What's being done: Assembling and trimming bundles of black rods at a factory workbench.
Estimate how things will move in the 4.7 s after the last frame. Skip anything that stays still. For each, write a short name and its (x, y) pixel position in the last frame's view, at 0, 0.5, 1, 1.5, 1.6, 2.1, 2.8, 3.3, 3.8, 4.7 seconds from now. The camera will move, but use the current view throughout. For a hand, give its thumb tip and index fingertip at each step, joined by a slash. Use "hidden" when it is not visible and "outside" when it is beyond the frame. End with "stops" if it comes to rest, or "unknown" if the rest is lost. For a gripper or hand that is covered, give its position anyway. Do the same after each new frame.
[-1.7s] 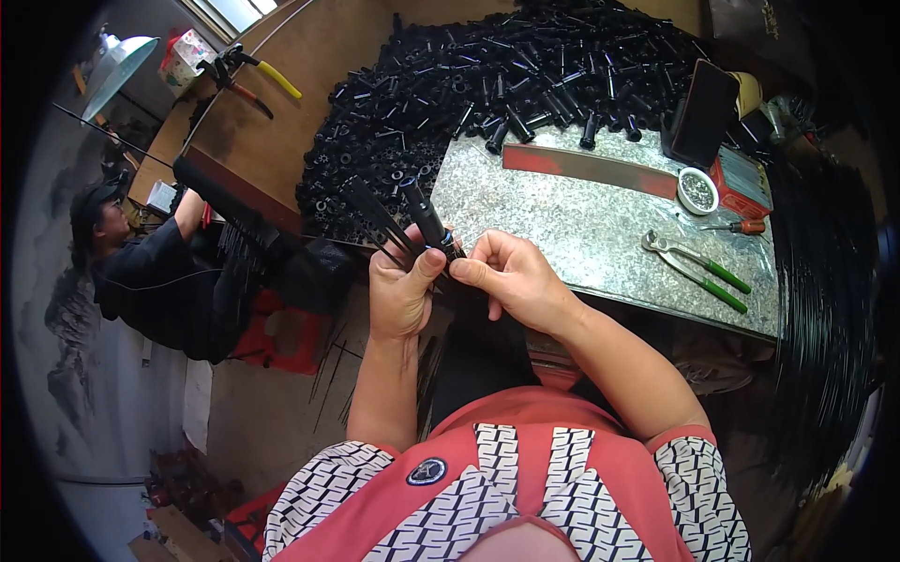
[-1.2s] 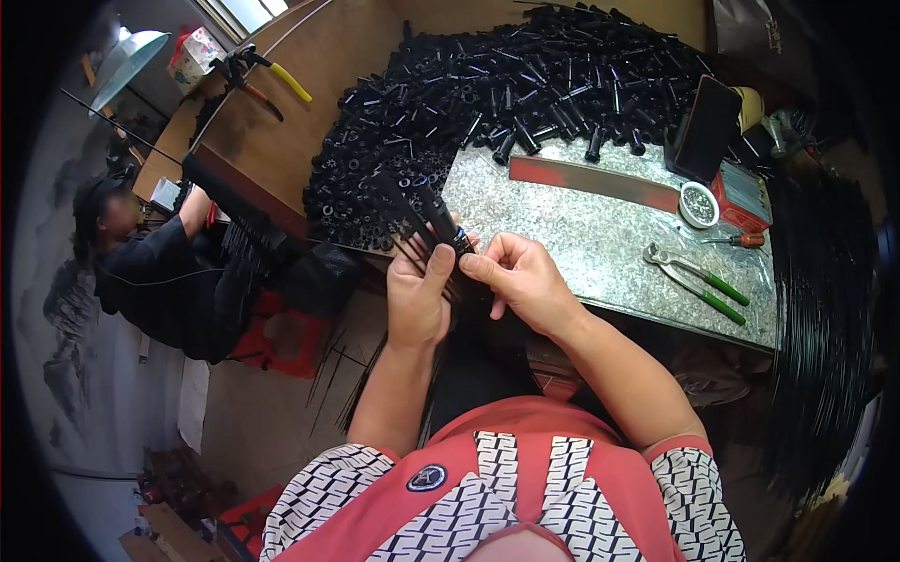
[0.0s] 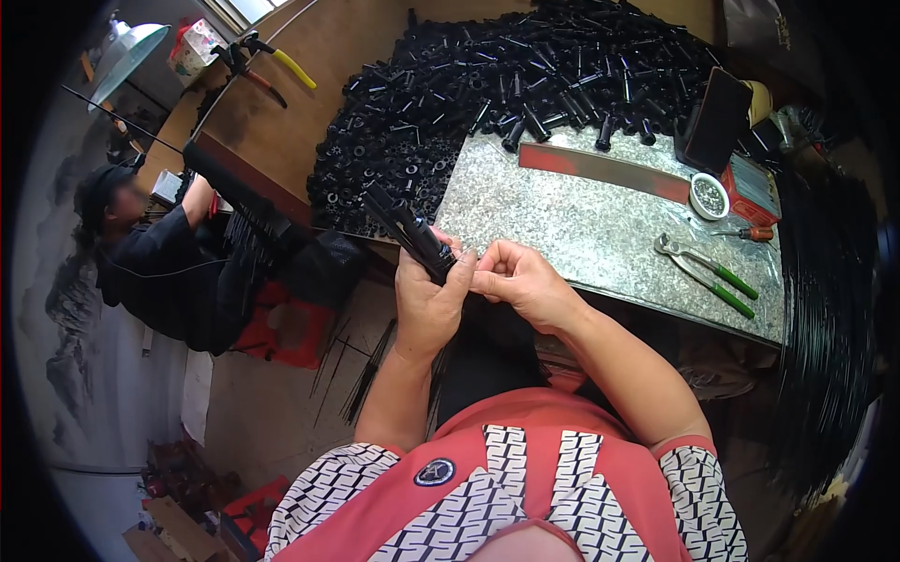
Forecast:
bundle of black umbrella ribs with plastic runner: (426, 250) (427, 259) (442, 260) (491, 265) (489, 268) (506, 283) (512, 283) (523, 287) (533, 279) (520, 270)
green-handled pincers: (706, 271) (706, 271) (706, 271) (697, 268) (689, 260) (652, 295) (610, 310) (595, 366) (598, 358) (602, 320)
left hand: (467, 255)/(448, 239) (472, 268)/(451, 248) (483, 261)/(472, 259) (534, 270)/(520, 267) (536, 279)/(527, 272) (563, 321)/(538, 279) (550, 336)/(542, 268) (555, 346)/(557, 301) (569, 339)/(557, 303) (556, 331)/(553, 259)
right hand: (465, 275)/(479, 277) (469, 288)/(482, 283) (660, 284)/(674, 269) (706, 291)/(721, 286) (702, 286)/(714, 284) (677, 310)/(695, 301) (635, 328)/(656, 309) (608, 424)/(598, 401) (606, 407)/(607, 389) (617, 363)/(625, 311)

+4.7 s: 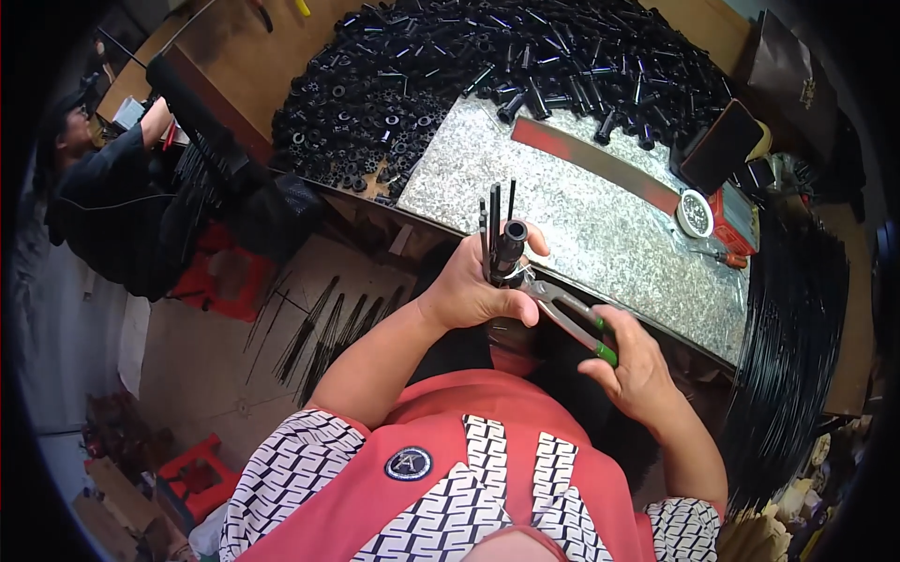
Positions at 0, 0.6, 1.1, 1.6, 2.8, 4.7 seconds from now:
bundle of black umbrella ribs with plastic runner: (503, 253) (504, 277) (493, 269) (477, 273) (468, 265) (448, 236)
green-handled pincers: (574, 318) (580, 326) (570, 329) (581, 337) (562, 336) (624, 294)
left hand: (537, 326)/(537, 247) (533, 346)/(539, 263) (536, 335)/(532, 258) (506, 347)/(524, 266) (508, 331)/(499, 265) (432, 265)/(477, 250)
right hand: (584, 364)/(598, 312) (611, 370)/(598, 328) (583, 363)/(599, 368) (591, 369)/(606, 320) (582, 376)/(573, 329) (604, 354)/(623, 336)

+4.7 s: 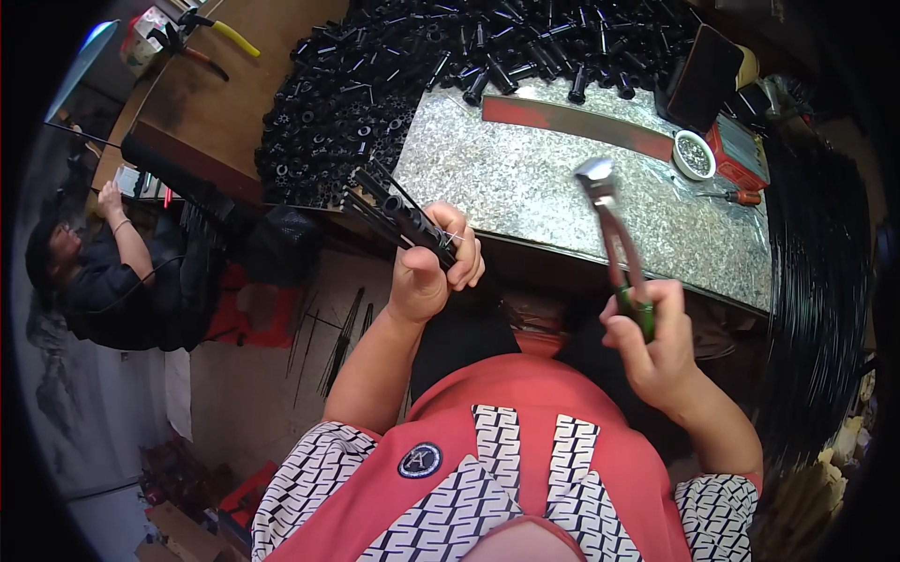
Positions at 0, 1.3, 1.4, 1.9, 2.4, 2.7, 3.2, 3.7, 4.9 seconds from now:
bundle of black umbrella ribs with plastic runner: (420, 232) (467, 239) (468, 238) (474, 230) (529, 305) (545, 278) (550, 278) (540, 265) (513, 239)
green-handled pincers: (620, 253) (609, 249) (605, 251) (597, 259) (612, 365) (625, 330) (624, 343) (610, 336) (589, 298)
left hand: (405, 264)/(459, 239) (527, 291)/(497, 258) (531, 285)/(498, 255) (523, 280)/(494, 250) (545, 366)/(564, 300) (568, 331)/(576, 285) (564, 340)/(578, 295) (551, 334)/(567, 288) (555, 287)/(550, 250)
right hand: (613, 320)/(630, 297) (646, 243)/(655, 243) (648, 246)/(656, 250) (639, 267)/(658, 268) (633, 401)/(624, 392) (639, 383)/(646, 325) (631, 395)/(634, 360) (631, 391)/(619, 367) (589, 326)/(600, 320)

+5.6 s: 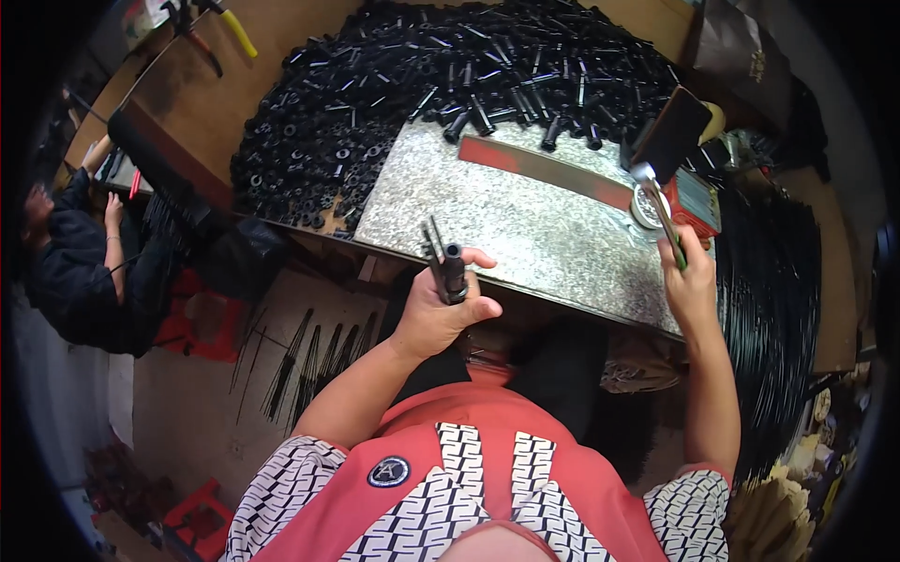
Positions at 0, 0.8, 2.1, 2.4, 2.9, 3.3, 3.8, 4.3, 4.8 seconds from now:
bundle of black umbrella ribs with plastic runner: (449, 273) (438, 285) (453, 291) (487, 309) (496, 315) (487, 312) (469, 295) stops
green-handled pincers: (665, 222) (630, 181) (671, 199) (616, 242) (615, 272) (573, 289) (546, 294) (539, 305) (542, 307)
left hand: (498, 309)/(488, 266) (488, 320)/(479, 270) (498, 325)/(490, 271) (525, 352)/(516, 268) (528, 359)/(520, 272) (526, 354)/(518, 269) (505, 333)/(501, 255) (500, 337)/(500, 252) (495, 338)/(495, 253)
right hand: (661, 243)/(669, 243) (660, 209)/(661, 204) (634, 211)/(626, 222) (572, 262)/(559, 268) (545, 276)/(539, 276) (534, 281)/(545, 271) (499, 306)/(497, 301) (493, 312)/(492, 305) (488, 311)/(488, 307)

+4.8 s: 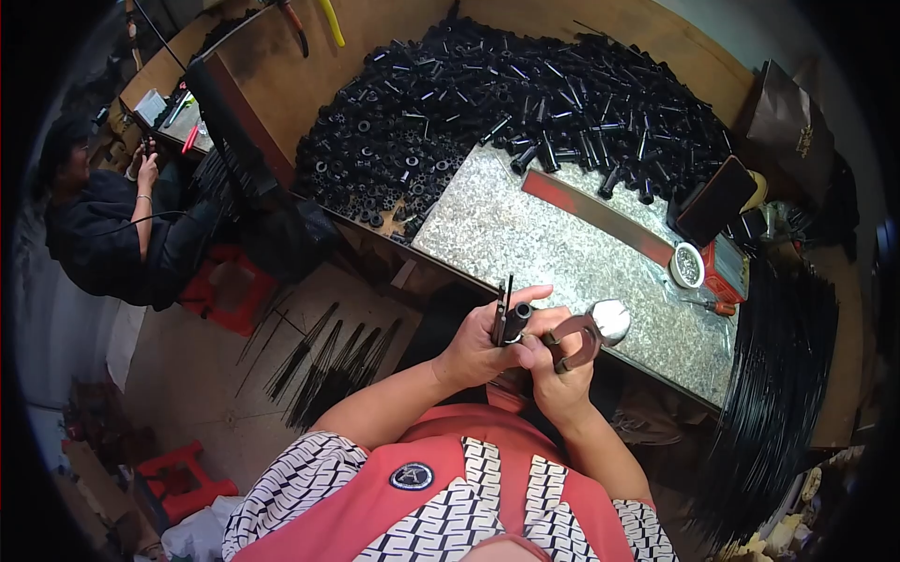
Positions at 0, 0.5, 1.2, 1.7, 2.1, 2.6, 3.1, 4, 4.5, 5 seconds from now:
bundle of black umbrella ribs with plastic runner: (510, 322) (486, 312) (465, 307) (480, 312) (485, 317) (478, 316) (473, 327) (412, 262) (662, 392) (627, 331)
green-handled pincers: (578, 341) (554, 308) (537, 366) (548, 365) (545, 364) (563, 365) (577, 379) (641, 376) stops
left hand: (533, 362)/(542, 284) (503, 363)/(533, 288) (489, 362)/(526, 307) (509, 368)/(540, 313) (517, 374)/(537, 319) (517, 374)/(532, 323) (516, 367)/(519, 350) (347, 213)/(412, 218) (571, 420)/(578, 423) (645, 358)/(657, 257)
right hand: (528, 337)/(528, 333) (503, 339)/(521, 329) (571, 403)/(570, 344) (590, 394)/(590, 339) (591, 391)/(588, 338) (586, 402)/(583, 337) (588, 411)/(572, 363) (538, 421)/(524, 399) (677, 421)/(672, 385) (531, 393)/(536, 378)

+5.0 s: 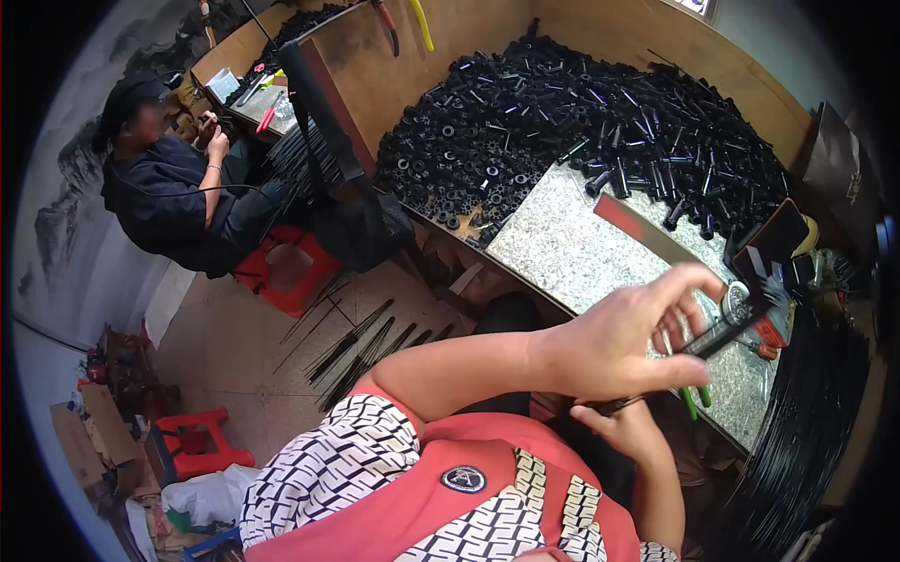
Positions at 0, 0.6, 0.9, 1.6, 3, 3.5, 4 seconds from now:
bundle of black umbrella ribs with plastic runner: (675, 361) (677, 352) (665, 374) (653, 374) (686, 343) (672, 347) (666, 345)
small round black plastic cap: hidden hidden hidden hidden (660, 224) (714, 266) (712, 263)
left hand: (694, 381)/(714, 287) (746, 320)/(736, 287) (743, 354)/(740, 333) (745, 322)/(732, 313) (654, 230)/(667, 208) (697, 268)/(717, 244) (696, 273)/(718, 240)
right hand: (576, 410)/(583, 396) (694, 375)/(672, 341) (737, 364)/(699, 320) (709, 338)/(707, 310) (701, 315)/(703, 310) (689, 315)/(697, 301) (684, 307)/(692, 293)

